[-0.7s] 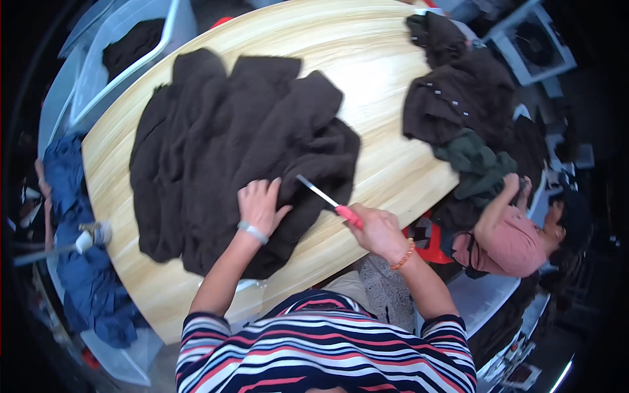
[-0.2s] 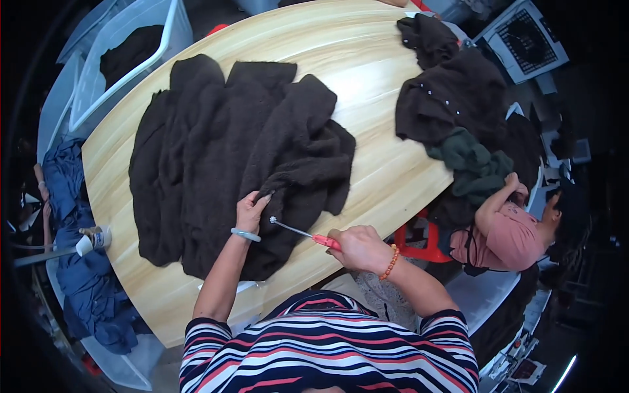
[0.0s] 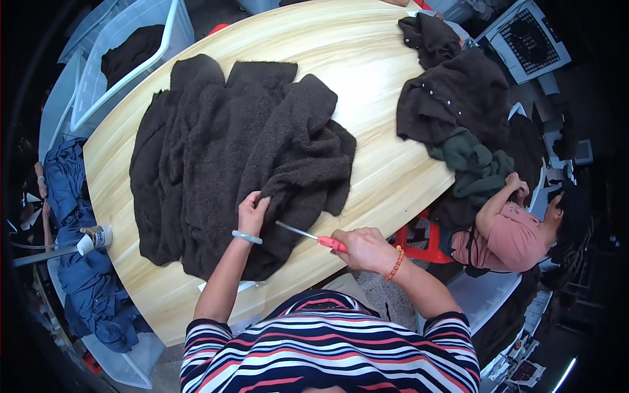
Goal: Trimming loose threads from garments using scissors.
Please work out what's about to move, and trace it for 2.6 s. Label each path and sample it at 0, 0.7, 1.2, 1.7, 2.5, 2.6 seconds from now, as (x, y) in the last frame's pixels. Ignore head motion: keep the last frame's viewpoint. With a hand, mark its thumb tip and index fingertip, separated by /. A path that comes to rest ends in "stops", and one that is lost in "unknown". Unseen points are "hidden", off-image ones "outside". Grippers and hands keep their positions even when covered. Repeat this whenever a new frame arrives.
red-handled scissors: (318, 239) (352, 208) (352, 220) (371, 192) (396, 155) (389, 154)
dark brown knit cardigan: (292, 152) (291, 148) (280, 154) (375, 138) (457, 104) (457, 104)
left hand: (268, 198)/(267, 192) (302, 182)/(304, 182) (254, 203)/(252, 195) (463, 221)/(476, 203) (319, 222)/(318, 215) (341, 231)/(340, 225)
right hand: (334, 255)/(338, 246) (368, 220)/(372, 214) (369, 229)/(370, 222) (377, 207)/(371, 202) (406, 168)/(403, 152) (398, 169)/(394, 152)

